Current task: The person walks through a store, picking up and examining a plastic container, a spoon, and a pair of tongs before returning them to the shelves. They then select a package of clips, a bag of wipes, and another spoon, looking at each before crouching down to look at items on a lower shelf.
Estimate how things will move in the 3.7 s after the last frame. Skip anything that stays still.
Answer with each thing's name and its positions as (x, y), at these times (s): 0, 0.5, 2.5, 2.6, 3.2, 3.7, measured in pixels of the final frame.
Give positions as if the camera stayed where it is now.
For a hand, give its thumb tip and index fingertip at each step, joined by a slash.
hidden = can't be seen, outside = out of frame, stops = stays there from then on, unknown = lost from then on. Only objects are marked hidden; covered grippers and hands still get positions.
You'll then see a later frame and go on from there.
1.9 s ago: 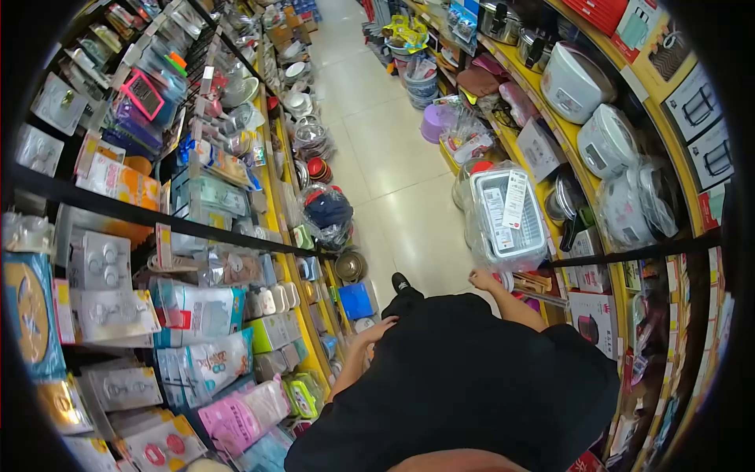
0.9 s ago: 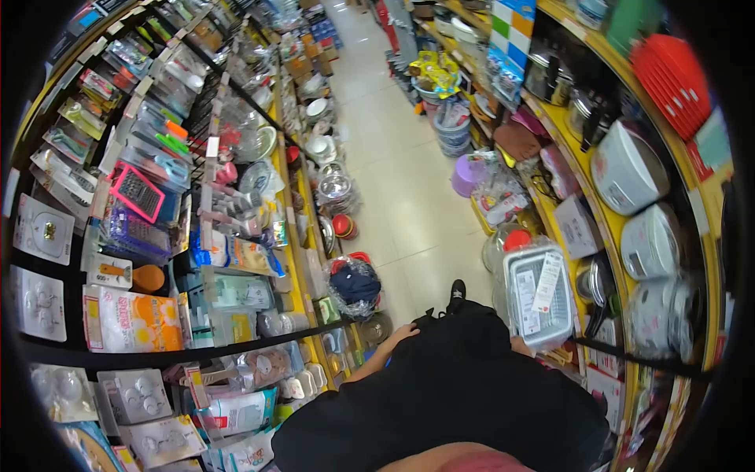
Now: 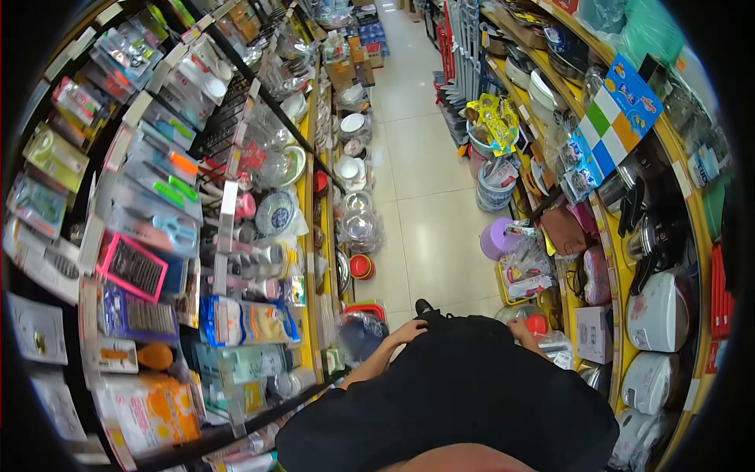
left hand: (426, 330)/(428, 324) (408, 284)/(406, 280) (377, 108)/(376, 111) (379, 100)/(378, 104) (376, 65)/(376, 67) (367, 49)/(366, 51)
right hand: (506, 325)/(505, 325) (488, 274)/(489, 276) (451, 122)/(451, 125) (442, 105)/(442, 108) (433, 69)/(433, 69) (409, 38)/(408, 39)

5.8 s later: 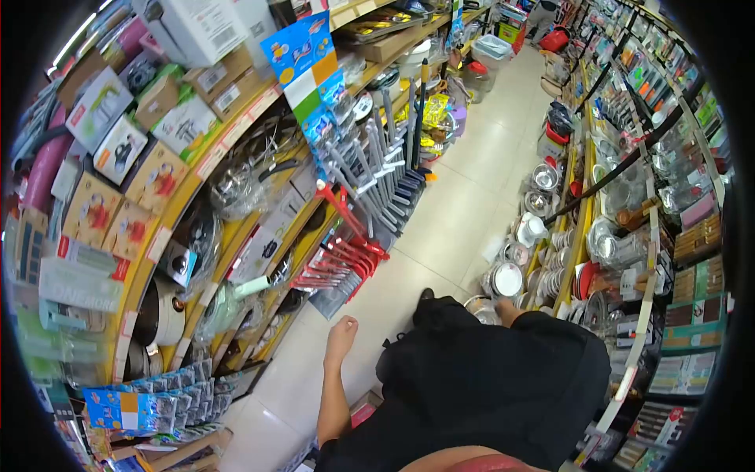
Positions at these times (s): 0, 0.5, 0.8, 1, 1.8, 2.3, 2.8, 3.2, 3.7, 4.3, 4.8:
left hand: (356, 325)/(354, 324) (392, 303)/(394, 305) (401, 262)/(403, 265) (414, 207)/(416, 209) (465, 110)/(466, 111) (482, 61)/(482, 64) (495, 55)/(495, 56) (491, 40)/(488, 40) (490, 43)/(487, 42) (500, 47)/(499, 48) (503, 37)/(501, 37)
right hand: (492, 305)/(494, 304) (486, 216)/(485, 219) (487, 182)/(485, 183) (508, 216)/(507, 220) (543, 130)/(542, 132) (536, 102)/(534, 103) (536, 96)/(536, 99) (541, 53)/(540, 54) stops

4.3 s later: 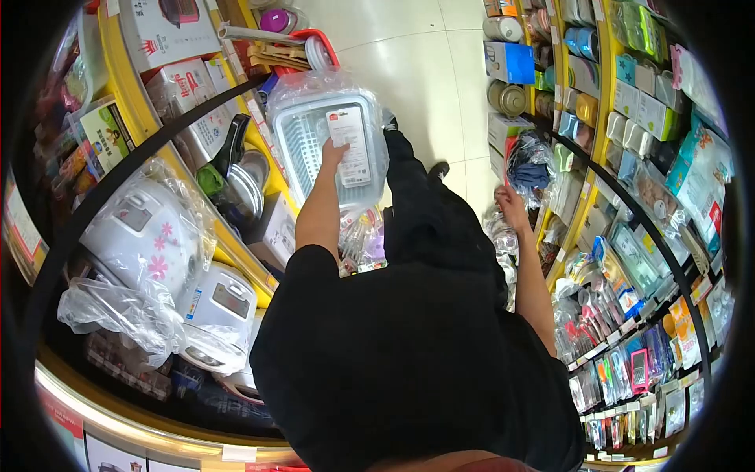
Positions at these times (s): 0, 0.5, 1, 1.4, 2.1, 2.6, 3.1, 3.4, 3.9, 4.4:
white spoon in red and white card pack: (348, 146) (337, 156) (601, 273) (610, 302) (576, 321) (526, 342) (497, 354) (499, 365) (491, 367) (487, 380)
utensil set in blue case on white card: (361, 144) (351, 153) (600, 266) (601, 321) (558, 336) (514, 363) (474, 374) (479, 379) (470, 372) (464, 396)
left hand: (347, 145)/(342, 139) (339, 153)/(329, 145) (594, 291)/(604, 269) (609, 314)/(607, 306) (580, 328)/(575, 324) (535, 347)/(529, 344) (504, 359)/(497, 357) (505, 369)/(501, 367) (495, 371)/(493, 369) (490, 383)/(489, 381)
right hand: (501, 197)/(499, 191) (511, 201)/(509, 194) (600, 272)/(594, 249) (594, 336)/(598, 319) (558, 343)/(555, 336) (513, 369)/(511, 362) (468, 380)/(475, 375) (475, 385)/(479, 378) (467, 376)/(469, 373) (462, 398)/(462, 396)

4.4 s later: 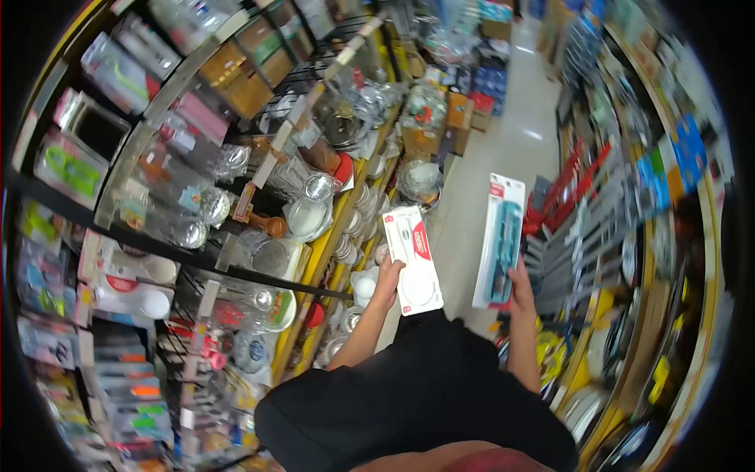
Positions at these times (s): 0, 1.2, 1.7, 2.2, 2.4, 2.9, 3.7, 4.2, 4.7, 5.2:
white spoon in red and white card pack: (413, 260) (344, 252) (345, 259) (341, 231) (342, 211) (429, 130) (463, 115) (355, 175) (157, 322) (135, 314)
utensil set in blue case on white card: (500, 242) (241, 94) (227, 101) (218, 112) stops
left hand: (403, 265)/(407, 253) (343, 258)/(335, 256) (345, 265)/(337, 265) (348, 237)/(339, 237) (349, 218)/(344, 217) (432, 139)/(426, 135) (475, 139)/(466, 136) (379, 204)/(366, 202) (184, 337)/(179, 337) (154, 330)/(152, 330)
right hand: (505, 270)/(505, 253) (263, 94)/(249, 84) (238, 97)/(232, 88) (258, 110)/(256, 103) (316, 137)/(312, 140) (456, 153)/(448, 148) (492, 144)/(488, 142) (455, 184)/(451, 184) (397, 267)/(393, 263) (380, 278)/(376, 274)

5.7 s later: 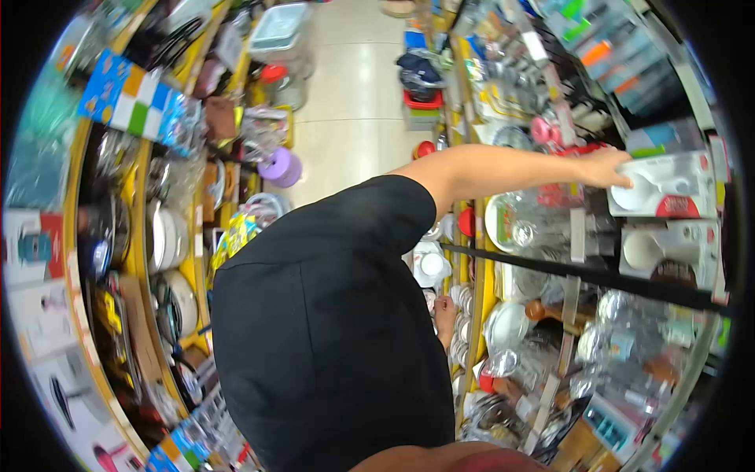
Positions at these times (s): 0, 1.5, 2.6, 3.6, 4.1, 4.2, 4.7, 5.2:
left hand: (626, 187)/(624, 165) (303, 120)/(304, 123) (315, 37)/(314, 40) outside outside outside outside outside
right hand: (437, 301)/(441, 297) (401, 138)/(400, 142) (400, 43)/(400, 47) outside outside outside outside outside

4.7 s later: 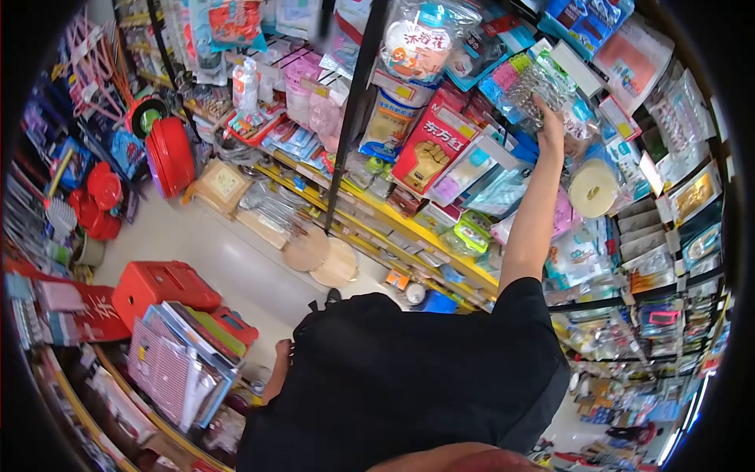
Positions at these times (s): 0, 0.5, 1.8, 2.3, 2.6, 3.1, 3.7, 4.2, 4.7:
packs of metal and colourful clips: (528, 91) (553, 97) (355, 286) (410, 370) (397, 445) (393, 445) (413, 454) (413, 454) hidden
left hand: (290, 340)/(291, 340) (279, 283)/(279, 284) (327, 264)/(338, 266) (408, 356)/(414, 348) (408, 389)/(407, 386) (403, 379)/(399, 377) (396, 370)/(393, 367) (296, 334)/(297, 333) (234, 341)/(237, 344)
right hand: (535, 97)/(544, 89) (567, 111)/(569, 105) (359, 290)/(368, 281) (413, 391)/(415, 384) (402, 453)/(401, 451) (395, 449)/(393, 446) (419, 445)/(415, 443) (357, 370)/(357, 368) (341, 345)/(342, 343)

